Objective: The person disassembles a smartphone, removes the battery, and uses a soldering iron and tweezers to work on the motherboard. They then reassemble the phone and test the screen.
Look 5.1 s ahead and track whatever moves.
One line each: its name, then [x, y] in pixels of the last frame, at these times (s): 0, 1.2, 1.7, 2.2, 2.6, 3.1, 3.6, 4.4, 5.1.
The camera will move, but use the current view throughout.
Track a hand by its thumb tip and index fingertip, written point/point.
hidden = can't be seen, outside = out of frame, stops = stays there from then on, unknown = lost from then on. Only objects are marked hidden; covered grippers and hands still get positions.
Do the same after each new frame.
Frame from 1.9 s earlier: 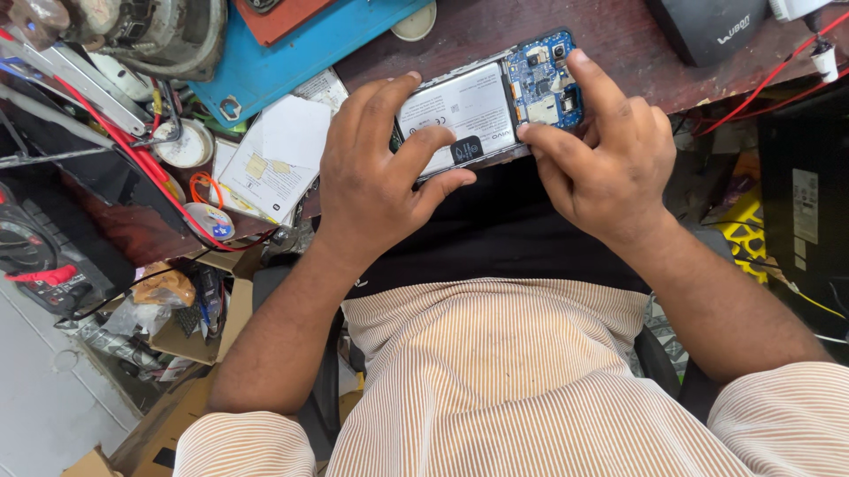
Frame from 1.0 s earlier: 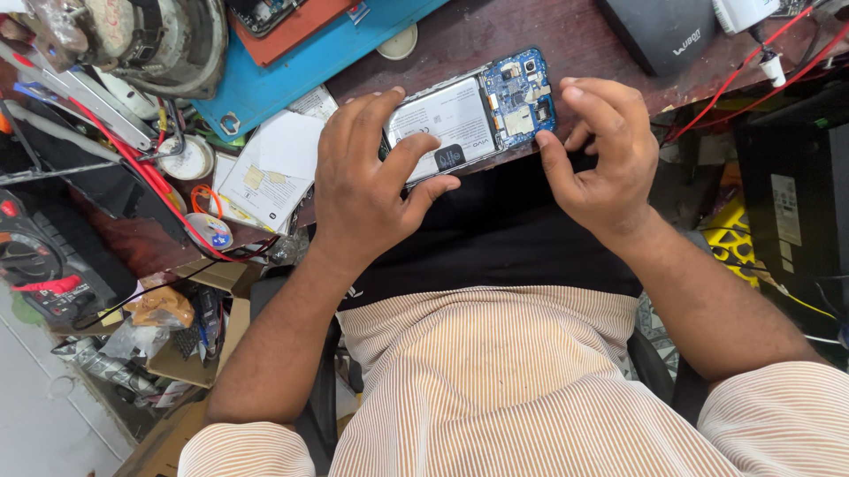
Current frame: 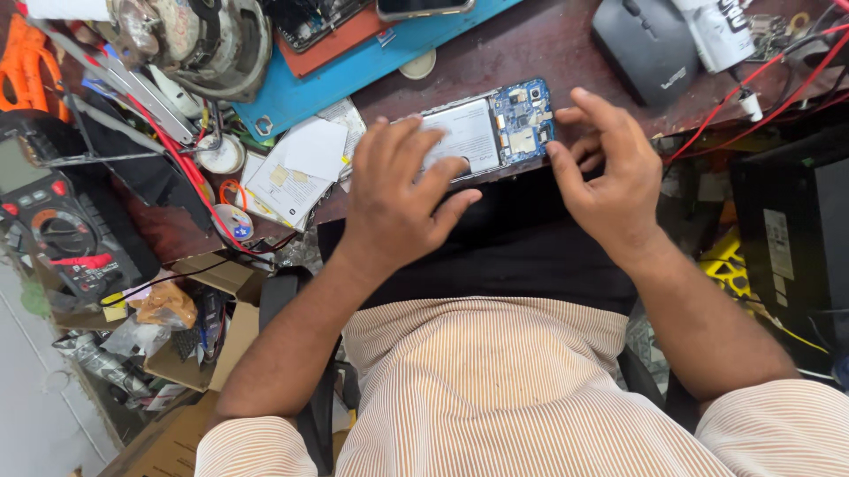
opened smartphone with blue motherboard: [458, 135] [458, 135] [471, 137] [509, 171] [505, 183] [498, 203] [493, 216] [491, 238] [489, 247]
left hand: [478, 196]/[456, 166] [528, 189]/[500, 106] [498, 195]/[476, 116] [479, 200]/[496, 185] [476, 198]/[483, 192] [478, 184]/[471, 229] [479, 195]/[474, 257] [479, 200]/[470, 285] [481, 203]/[469, 296]
right hand: [554, 145]/[582, 92] [582, 132]/[607, 71] [575, 129]/[615, 68] [561, 190]/[584, 139] [549, 207]/[586, 191] [539, 223]/[578, 223] [531, 246]/[575, 245] [546, 271]/[572, 274] [543, 286]/[563, 286]

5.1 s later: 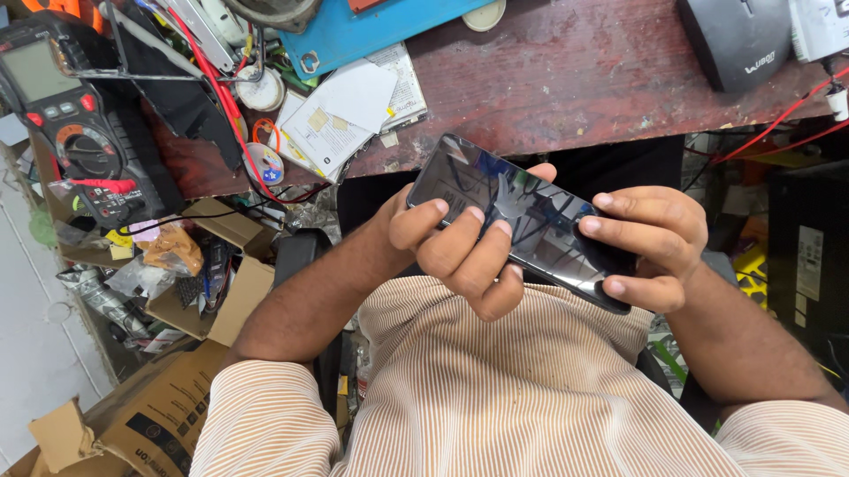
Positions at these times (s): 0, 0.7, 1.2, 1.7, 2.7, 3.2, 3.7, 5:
opened smartphone with blue motherboard: [524, 223] [519, 227] [520, 224] [519, 228] [535, 131] [505, 130] [488, 118] [516, 103]
left hand: [536, 167]/[512, 263] [541, 171]/[510, 273] [540, 170]/[512, 270] [540, 174]/[509, 275] [523, 173]/[545, 118] [506, 178]/[514, 122] [491, 164]/[475, 112] [517, 162]/[532, 65]
right hand: [586, 265]/[612, 266] [585, 279]/[608, 275] [587, 290]/[608, 271] [571, 279]/[600, 280] [677, 124]/[718, 69] unknown

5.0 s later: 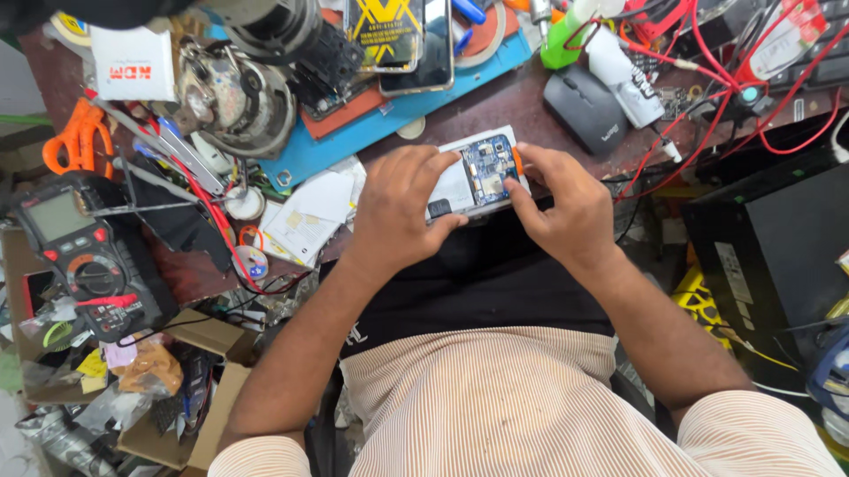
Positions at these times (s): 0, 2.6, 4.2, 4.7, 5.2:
opened smartphone with blue motherboard: [451, 183] [426, 206] hidden [757, 270] [757, 270]
black soldering iron: hidden hidden [648, 299] [790, 346] [779, 352]
left hand: [463, 226]/[455, 156] [470, 229]/[456, 182] unknown
right hand: [514, 179]/[525, 149] outside [669, 349]/[657, 331] [815, 468]/[799, 436] [763, 438]/[839, 424]

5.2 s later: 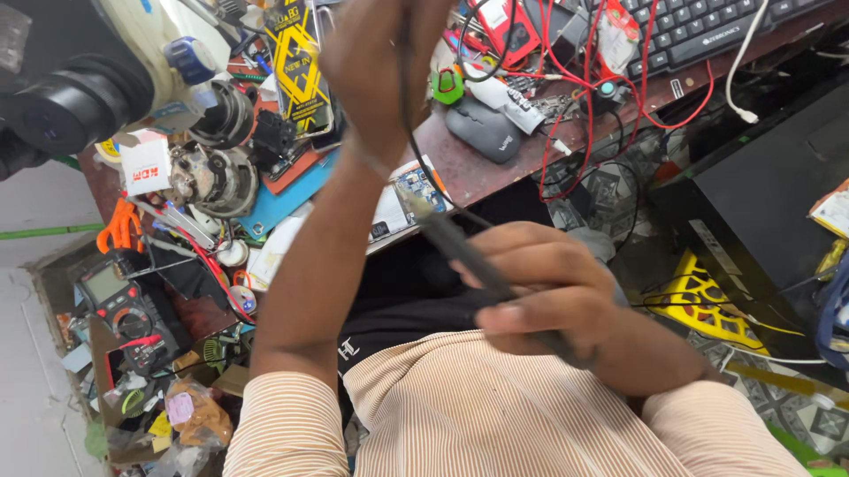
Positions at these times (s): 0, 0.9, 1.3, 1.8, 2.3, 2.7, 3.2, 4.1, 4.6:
opened smartphone with blue motherboard: [395, 205] [368, 209] [366, 209] [341, 212] [356, 203] [367, 199] [381, 201] [389, 201] [392, 200]
black soldering iron: [471, 262] [522, 224] [465, 188] [413, 183] [415, 198] [432, 186] [444, 188] stops
yellow and black screen protector pack: [299, 66] [299, 66] [299, 66] [299, 66] [299, 66] [299, 66] [296, 95] [303, 101] [308, 97]
black phone with silver rim: [326, 73] [326, 73] [326, 73] [326, 73] [326, 73] [326, 73] [294, 88] [327, 90] hidden
left hand: outside/[419, 6] [396, 227]/[371, 208] [415, 230]/[373, 184] [418, 222]/[375, 178] [418, 222]/[375, 178] [389, 210]/[352, 181] [335, 111]/[312, 81] [339, 114]/[337, 85] [348, 114]/[333, 102]
right hand: [482, 326]/[504, 301] [495, 204]/[498, 192] [434, 175]/[432, 167] [394, 190]/[397, 184] [393, 196]/[395, 184] [414, 200]/[422, 186] [422, 199]/[427, 185] stops

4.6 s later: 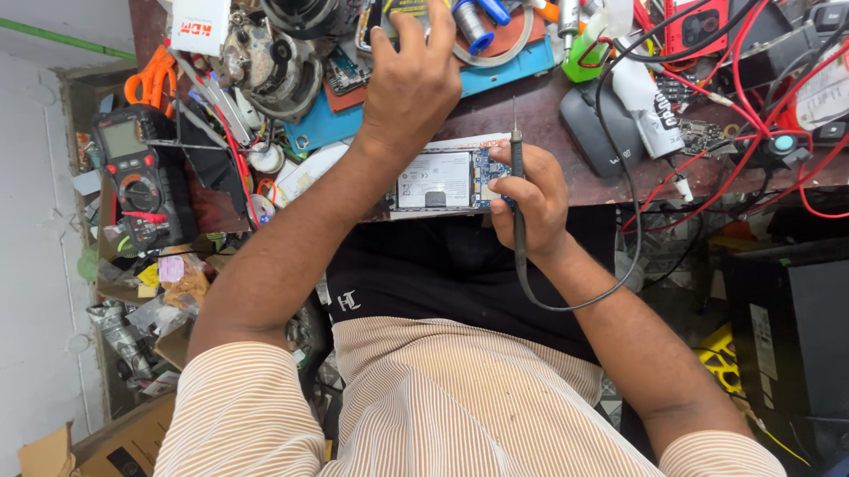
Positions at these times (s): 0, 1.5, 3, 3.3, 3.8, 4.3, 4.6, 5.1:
black soldering iron: [517, 192] [554, 213] [580, 246] [579, 235] [615, 241] [608, 240] [606, 239] [596, 240]
metal tweezers: hidden [401, 151] [390, 143] [419, 169] [421, 178] stops
left hand: [440, 54]/[428, 33] [393, 146]/[388, 142] [445, 169]/[440, 147] [465, 189]/[468, 173] [462, 190]/[462, 184] stops
right hand: [487, 196]/[497, 181] [501, 229]/[540, 217] [551, 202]/[559, 179] [547, 198]/[553, 187] [554, 207]/[563, 206] [548, 210]/[559, 205] [547, 209]/[557, 202] [534, 211]/[542, 204]

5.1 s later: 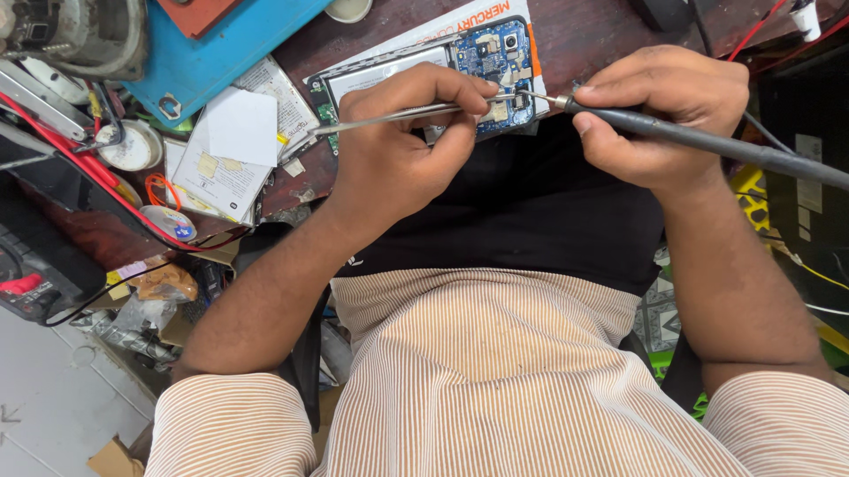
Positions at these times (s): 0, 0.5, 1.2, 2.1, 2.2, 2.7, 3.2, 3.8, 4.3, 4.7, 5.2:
black soldering iron: [687, 136] [685, 141] [688, 132] [688, 123] [687, 124] [681, 122] [678, 120] [674, 120] [675, 128] [672, 134] [670, 139]
metal tweezers: [411, 114] [408, 112] [403, 101] [402, 99] [405, 102] [404, 105] [391, 94] [398, 114] [407, 118] [407, 115] [414, 115]
left hand: [467, 108]/[474, 108] [468, 107]/[475, 104] [468, 105]/[471, 100] [471, 105]/[471, 100] [472, 101]/[475, 99] [469, 101]/[473, 102] [468, 94]/[465, 93] [466, 110]/[470, 109] [468, 114]/[472, 112] stops
right hand: [579, 110]/[591, 96] [577, 114]/[589, 100] [589, 107]/[602, 92] [611, 104]/[618, 85] [612, 107]/[617, 88] [611, 105]/[617, 87] [609, 106]/[617, 91] [602, 102]/[615, 90] [599, 120]/[612, 107] [590, 124]/[605, 106] [594, 129]/[605, 109]

